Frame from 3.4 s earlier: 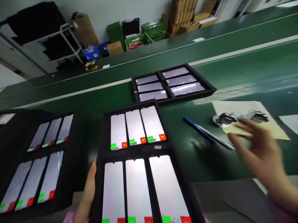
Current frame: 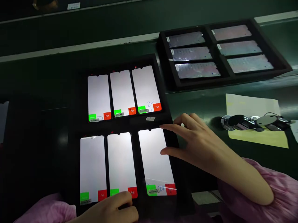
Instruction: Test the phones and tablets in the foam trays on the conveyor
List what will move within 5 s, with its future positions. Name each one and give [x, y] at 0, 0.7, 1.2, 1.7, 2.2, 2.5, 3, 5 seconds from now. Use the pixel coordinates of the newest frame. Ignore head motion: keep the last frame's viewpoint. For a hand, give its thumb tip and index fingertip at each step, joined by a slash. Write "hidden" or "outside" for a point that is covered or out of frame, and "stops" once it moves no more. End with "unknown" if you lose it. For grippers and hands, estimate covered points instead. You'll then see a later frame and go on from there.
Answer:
black foam tray of six lit phones: [122, 125] [122, 125] [126, 121] [133, 120] stops
clear screen protective film: hidden [155, 161] [158, 137] [163, 130] [164, 134] [164, 135] [164, 135] [170, 156]
clear screen protective film: [122, 164] [122, 164] [122, 164] [122, 164] [122, 164] [122, 164] [122, 164] [132, 168]
right hand: [161, 140]/[162, 126] [176, 185]/[169, 187] [171, 135]/[174, 137] [181, 131]/[183, 134] [183, 130]/[186, 135] [181, 131]/[186, 134] [182, 131]/[185, 135] [141, 222]/[139, 216]

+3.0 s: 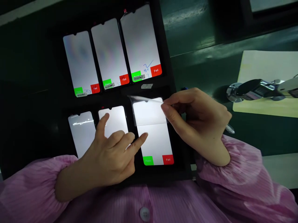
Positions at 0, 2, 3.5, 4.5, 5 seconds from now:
clear screen protective film: [149, 111] [160, 135] stops
clear screen protective film: [115, 124] [113, 148] [116, 108] [119, 136] [119, 136]
clear screen protective film: [82, 133] [82, 133] [82, 133] [70, 160] [102, 142]
left hand: [131, 152]/[147, 137] [50, 180]/[61, 185] [58, 144]/[63, 144] [25, 164]/[32, 167] [45, 128]/[48, 124]
right hand: [165, 104]/[166, 108] [118, 191]/[121, 185] [111, 96]/[111, 94] unknown

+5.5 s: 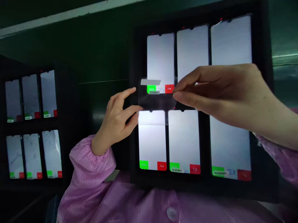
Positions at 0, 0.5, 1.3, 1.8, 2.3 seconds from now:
clear screen protective film: [156, 101] [155, 102] [152, 120] [151, 140] [151, 140]
left hand: [136, 112]/[142, 109] [125, 148]/[138, 138] [115, 179]/[124, 175] [132, 184]/[145, 176] [128, 121]/[135, 110]
right hand: [173, 94]/[175, 94] [173, 103]/[176, 103] [173, 128]/[174, 128] [195, 209]/[182, 177] outside/[262, 115]

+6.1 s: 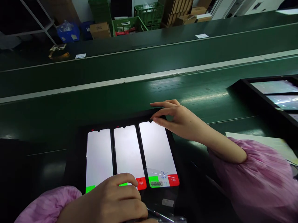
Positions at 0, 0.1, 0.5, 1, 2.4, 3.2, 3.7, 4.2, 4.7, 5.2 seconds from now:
clear screen protective film: hidden [158, 158] [157, 157] [156, 155] [149, 147] [154, 155] stops
clear screen protective film: [129, 154] [129, 154] [129, 154] [129, 154] [129, 154] [119, 158] [120, 152] [121, 149] [122, 128] [120, 127]
right hand: [154, 119]/[151, 122] [153, 118]/[151, 123] [165, 122]/[154, 122] [174, 174]/[170, 181] [163, 148]/[160, 148] [132, 179]/[138, 185] [110, 197]/[116, 197] [112, 185]/[115, 185] [129, 121]/[128, 123] [128, 121]/[129, 122]

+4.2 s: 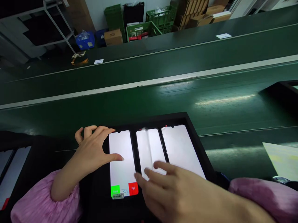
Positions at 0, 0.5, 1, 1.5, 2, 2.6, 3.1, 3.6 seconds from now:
clear screen protective film: [151, 152] [146, 131] [145, 131] [146, 130] [147, 130] [147, 130] [149, 131] [142, 167]
clear screen protective film: [123, 164] [123, 164] [123, 164] [123, 164] [123, 164] [123, 164] [123, 164] [107, 173]
left hand: [124, 154]/[115, 132] [120, 154]/[113, 132] [111, 136]/[112, 135] [109, 146]/[111, 147] [107, 151]/[112, 152] [117, 160]/[142, 152] unknown
right hand: [147, 187]/[147, 187] [156, 124]/[153, 125] [156, 123]/[159, 125] [158, 123]/[164, 125] [160, 122]/[162, 122] [158, 122]/[155, 121] [161, 123]/[158, 123] unknown

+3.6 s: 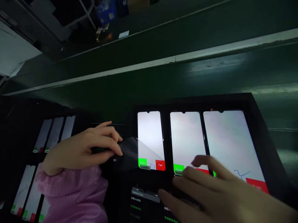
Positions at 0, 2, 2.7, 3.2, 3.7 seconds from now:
clear screen protective film: [142, 149] [149, 144] [152, 115] [154, 103] [156, 103]
left hand: [111, 148]/[121, 158] [115, 102]/[136, 108] [130, 103]/[143, 109] [132, 103]/[142, 109] [143, 129]/[146, 108]

